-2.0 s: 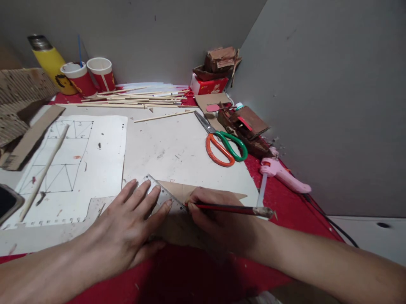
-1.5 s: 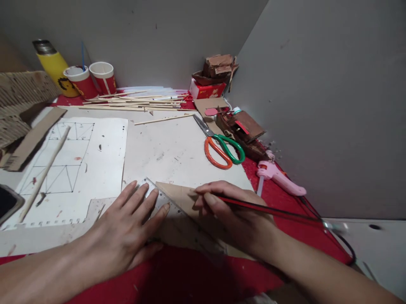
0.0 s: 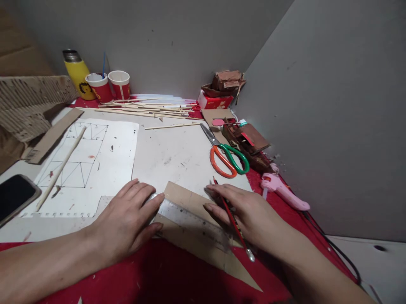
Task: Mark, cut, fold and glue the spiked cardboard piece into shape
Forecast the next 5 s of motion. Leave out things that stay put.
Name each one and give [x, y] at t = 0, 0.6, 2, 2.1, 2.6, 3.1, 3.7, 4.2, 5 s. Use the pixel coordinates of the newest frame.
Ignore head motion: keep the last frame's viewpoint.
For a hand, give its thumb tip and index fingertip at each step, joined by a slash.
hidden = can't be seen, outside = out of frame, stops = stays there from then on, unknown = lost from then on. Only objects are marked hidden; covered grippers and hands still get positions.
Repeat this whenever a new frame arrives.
clear plastic ruler: [187, 221] [189, 229] [166, 201] [171, 203] [170, 208] [196, 207] [187, 217] [190, 217] [188, 220]
red pencil: [233, 220] [261, 216] [256, 211] [257, 208] [243, 209] [242, 213] [219, 224] [231, 213] [221, 222]
spiked cardboard piece: [198, 230] [200, 235] [188, 219] [188, 219] [188, 219] [188, 219] [188, 218] [195, 215] [190, 219]
left hand: [157, 218]/[165, 201] [149, 225]/[155, 227] [159, 201]/[158, 196] [164, 218]/[165, 196] [180, 210]/[163, 222] [211, 220]/[197, 238] [175, 218]/[186, 197] [173, 237]/[188, 199] [176, 242]/[181, 205]
right hand: [209, 203]/[204, 193] [211, 209]/[215, 223] [216, 185]/[210, 179] [216, 186]/[208, 177] [213, 190]/[206, 177] [214, 193]/[206, 181] [201, 227]/[192, 204] [212, 203]/[205, 187] [197, 222]/[193, 188]

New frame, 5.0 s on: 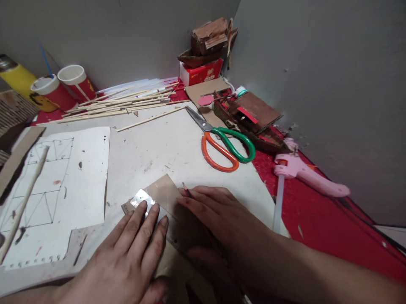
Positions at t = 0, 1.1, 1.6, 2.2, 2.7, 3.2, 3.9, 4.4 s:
red pencil: [217, 245] [212, 241] [211, 239] [212, 240] [211, 239] stops
right hand: [190, 244]/[178, 202] [192, 255]/[176, 203] [190, 254]/[176, 205] [190, 255]/[176, 205] [191, 252]/[176, 206] [189, 251]/[175, 205] [190, 248]/[174, 205] [190, 247]/[174, 205]

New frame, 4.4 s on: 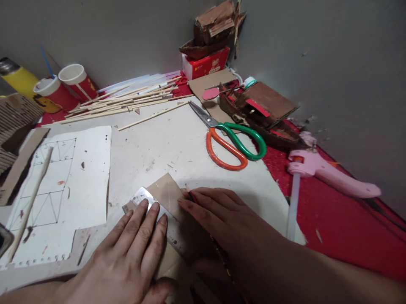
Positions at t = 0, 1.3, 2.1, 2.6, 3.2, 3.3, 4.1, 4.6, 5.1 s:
red pencil: [214, 241] [214, 241] [214, 242] [214, 241] [214, 242] [214, 242] [224, 238] [208, 183] [185, 183]
right hand: [194, 250]/[177, 207] [193, 255]/[178, 207] [194, 252]/[178, 207] [193, 252]/[177, 207] [196, 252]/[178, 207] [195, 252]/[178, 208] [200, 227]/[182, 195] [162, 185]/[156, 190] [153, 188]/[152, 195]

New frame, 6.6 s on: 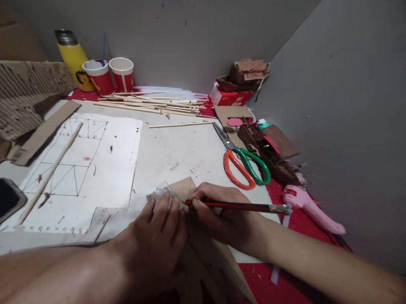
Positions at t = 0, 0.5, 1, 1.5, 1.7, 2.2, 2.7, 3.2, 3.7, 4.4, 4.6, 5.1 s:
clear plastic ruler: [193, 235] [194, 235] [194, 236] [191, 241] [192, 243] [192, 245] [194, 248] [189, 252] [190, 256] stops
red pencil: [236, 206] [255, 240] [259, 244] [267, 252] [267, 253] [259, 262] [256, 261] [254, 261] [264, 255] [212, 183] [210, 186] [210, 187]
spiked cardboard piece: [195, 234] [195, 234] [195, 234] [195, 234] [195, 234] [195, 234] [195, 234] [189, 242] stops
left hand: [187, 264]/[185, 212] [188, 264]/[185, 215] [188, 264]/[185, 214] [187, 259]/[182, 220] [188, 259]/[182, 220] [183, 265]/[180, 221] [185, 265]/[184, 216] [177, 248]/[171, 227] [176, 250]/[178, 219] [183, 255]/[180, 207] stops
right hand: [194, 202]/[200, 214] [201, 217]/[200, 228] [205, 220]/[205, 231] [229, 219]/[215, 207] [228, 224]/[216, 206] [226, 236]/[213, 214] [225, 240]/[212, 215] [228, 242]/[212, 220] [234, 229]/[219, 210] [176, 186]/[176, 192] [174, 187]/[173, 193] [174, 188]/[172, 193]

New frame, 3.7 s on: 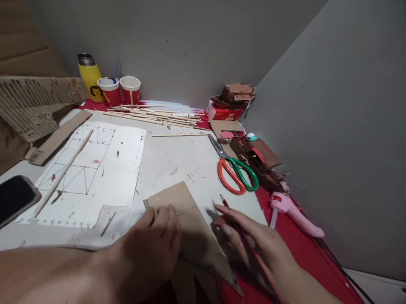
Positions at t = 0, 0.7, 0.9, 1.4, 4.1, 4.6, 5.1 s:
clear plastic ruler: [187, 252] [185, 250] [184, 251] [184, 250] [161, 247] [158, 243] [158, 249]
red pencil: [251, 247] [208, 185] [206, 187] [206, 188] hidden hidden [220, 219]
left hand: [175, 247]/[177, 218] [181, 251]/[179, 207] [182, 255]/[179, 206] [182, 252]/[179, 206] [153, 254]/[145, 263] [155, 239]/[163, 196] [160, 235]/[166, 193]
right hand: [226, 227]/[213, 209] [177, 187]/[177, 193] [175, 188]/[174, 194] [175, 189]/[173, 194] unknown

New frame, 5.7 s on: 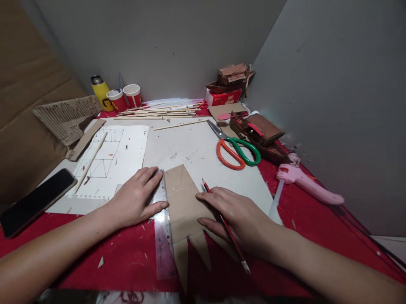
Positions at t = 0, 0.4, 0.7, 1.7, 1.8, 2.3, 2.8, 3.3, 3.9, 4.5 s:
clear plastic ruler: [162, 220] [163, 219] [161, 216] [158, 211] [157, 211] [158, 211] [159, 211] [158, 215] stops
red pencil: [225, 224] [226, 224] [228, 227] [228, 220] [228, 221] [228, 220] [227, 220] [234, 212] [200, 160] [239, 180]
left hand: [166, 204]/[164, 173] [168, 204]/[165, 173] [163, 202]/[165, 172] [158, 199]/[165, 170] [157, 198]/[165, 169] [158, 198]/[167, 169] [159, 198]/[168, 170] [160, 198]/[167, 171] stops
right hand: [202, 217]/[196, 198] [203, 217]/[196, 199] [207, 216]/[197, 201] [207, 214]/[198, 195] [207, 215]/[198, 195] [206, 213]/[198, 194] [207, 212]/[198, 195] [213, 202]/[199, 185] [174, 165]/[174, 166] [202, 173]/[194, 175]

